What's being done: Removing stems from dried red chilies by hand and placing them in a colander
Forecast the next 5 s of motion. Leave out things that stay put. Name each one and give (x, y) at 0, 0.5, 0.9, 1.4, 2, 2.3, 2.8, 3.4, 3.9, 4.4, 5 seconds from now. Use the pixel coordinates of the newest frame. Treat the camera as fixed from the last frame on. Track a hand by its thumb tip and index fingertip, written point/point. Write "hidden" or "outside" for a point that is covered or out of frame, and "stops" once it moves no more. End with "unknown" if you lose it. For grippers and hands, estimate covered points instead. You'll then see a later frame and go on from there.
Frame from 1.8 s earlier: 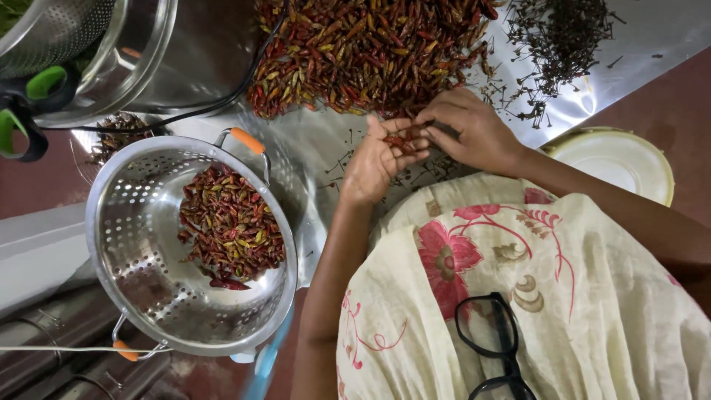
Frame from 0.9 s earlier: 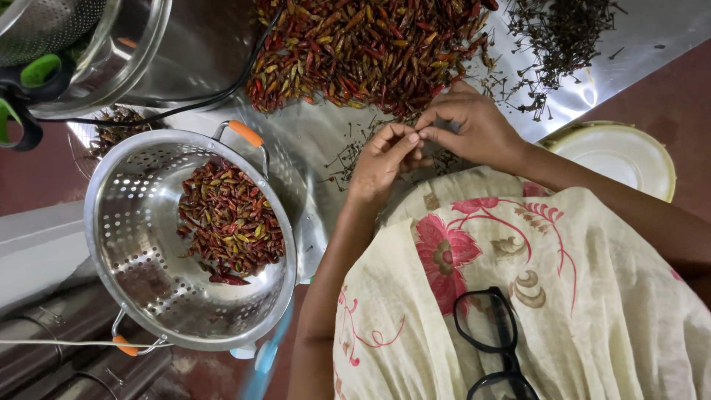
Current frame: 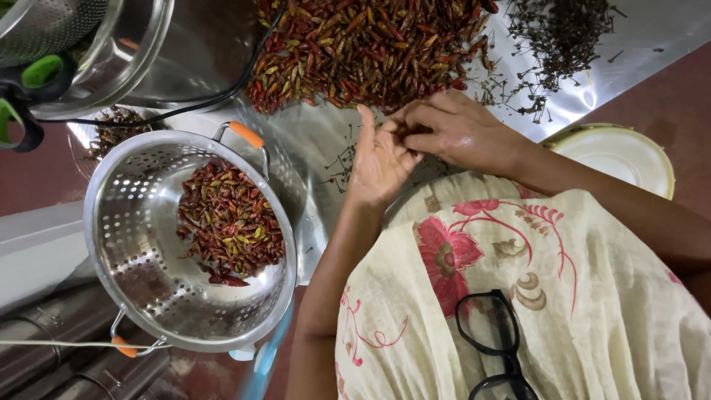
dried red chili: hidden hidden hidden hidden (446, 98) (424, 128) (418, 141) hidden hidden hidden hidden
left hand: (360, 108)/(418, 106) (394, 120)/(420, 118) (414, 136)/(417, 130) (267, 178)/(262, 171) (393, 147)/(395, 148) (415, 146)/(412, 132) (419, 146)/(414, 138) (245, 203)/(248, 198) (215, 213)/(204, 206) (383, 151)/(389, 141) (416, 140)/(421, 133)
right hand: (417, 144)/(404, 140) (426, 125)/(420, 111) (422, 129)/(421, 123) (505, 65)/(504, 59) (450, 96)/(452, 90) (426, 134)/(424, 121) (421, 142)/(421, 136) (502, 72)/(496, 55) (426, 110)/(430, 97) (449, 94)/(441, 90) (435, 106)/(434, 104)

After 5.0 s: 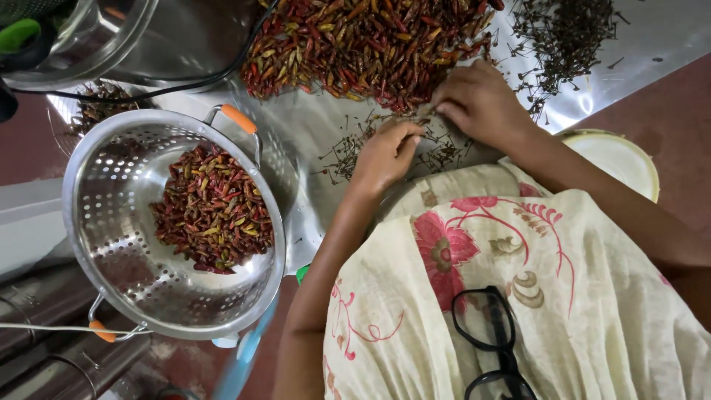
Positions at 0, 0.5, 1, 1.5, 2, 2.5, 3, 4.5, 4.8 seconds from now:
dried yellowish chili: (424, 111) (417, 133) (439, 135) hidden hidden hidden hidden hidden hidden
dried red chili: (442, 106) (442, 106) (442, 106) (442, 106) (442, 111) (417, 131) (415, 130) hidden hidden
left hand: (416, 138)/(421, 131) (410, 140)/(415, 132) (437, 134)/(440, 132) (394, 147)/(402, 144) (396, 147)/(401, 144) (413, 126)/(420, 119) (411, 132)/(412, 126) (254, 172)/(247, 161) (351, 152)/(348, 140)
right hand: (437, 105)/(436, 103) (484, 77)/(484, 80) (441, 126)/(440, 128) (514, 60)/(516, 48) (448, 112)/(451, 100) (420, 132)/(417, 119) (421, 131)/(421, 122) (457, 98)/(469, 90) (452, 119)/(459, 101)

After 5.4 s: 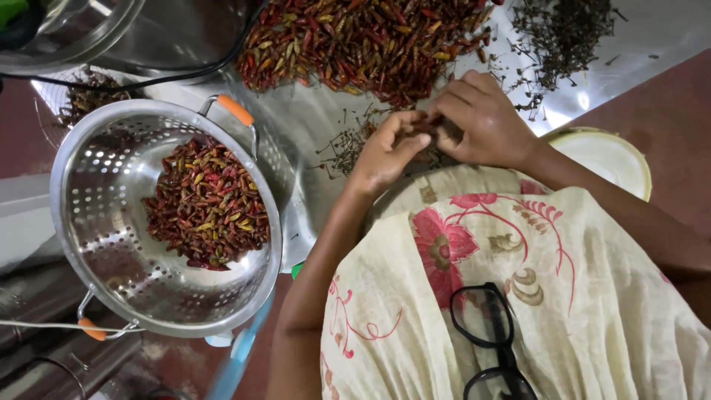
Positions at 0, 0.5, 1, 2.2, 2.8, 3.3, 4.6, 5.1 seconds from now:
dried brownish chili: (428, 128) (417, 134) (411, 130) (423, 153) hidden hidden hidden hidden
dried dark red chili: hidden hidden hidden hidden hidden hidden (399, 126) (405, 140)
left hand: (427, 139)/(423, 120) (411, 134)/(415, 126) (406, 135)/(409, 127) (429, 158)/(424, 153) (240, 167)/(233, 163) (407, 139)/(411, 122) (367, 122)/(388, 114) (395, 142)/(407, 127)
right hand: (443, 124)/(435, 116) (423, 134)/(420, 127) (428, 128)/(419, 124) (426, 152)/(428, 151) (480, 83)/(497, 73) (427, 126)/(421, 109) (416, 123)/(406, 120) (407, 141)/(407, 135)

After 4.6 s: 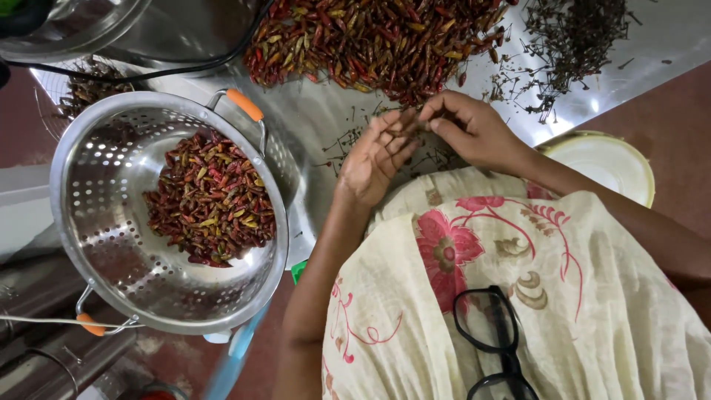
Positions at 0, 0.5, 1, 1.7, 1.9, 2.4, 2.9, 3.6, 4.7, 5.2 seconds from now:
dried dark red chili: (412, 124) (417, 138) (421, 159) (454, 121) hidden hidden hidden hidden hidden hidden
left hand: (379, 119)/(400, 112) (406, 140)/(418, 126) (423, 162)/(419, 157) (452, 121)/(451, 121) (445, 107)/(453, 102) (374, 130)/(380, 124) (393, 122)/(380, 121) (376, 116)/(367, 119) (408, 113)/(406, 118) (366, 122)/(369, 122)
right hand: (431, 122)/(421, 118) (421, 139)/(420, 134) (425, 160)/(432, 154) (469, 118)/(471, 116) (479, 108)/(475, 111) (572, 36)/(573, 44) (542, 43)/(538, 35) (500, 101)/(502, 98) (442, 122)/(430, 120) (537, 48)/(560, 54)

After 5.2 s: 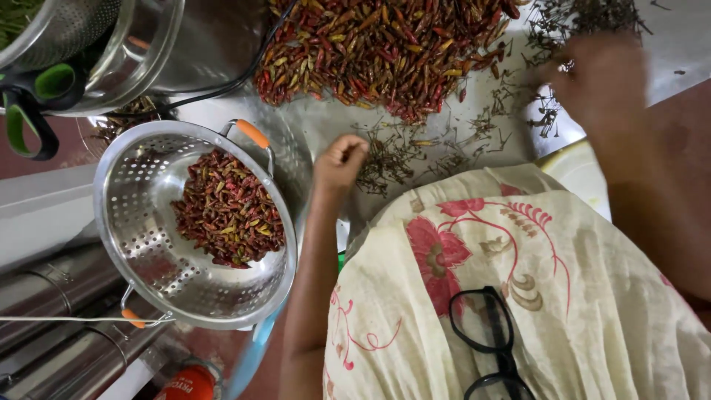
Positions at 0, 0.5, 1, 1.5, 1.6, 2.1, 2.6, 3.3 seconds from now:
dried pale yellow chili: hidden hidden hidden (429, 132) (426, 137) (427, 149) hidden hidden
left hand: (365, 147)/(368, 146) (381, 153)/(376, 148) (381, 148)/(377, 134) (372, 141)/(383, 142) (396, 139)/(403, 143) (426, 146)/(421, 145) (261, 187)/(254, 184) (466, 112)/(475, 100)
right hand: (536, 68)/(560, 74) (427, 140)/(423, 131) (428, 140)/(423, 134) (433, 128)/(431, 121) (427, 132)/(427, 124) (432, 138)/(431, 142) (561, 50)/(554, 44) (522, 57)/(515, 40)

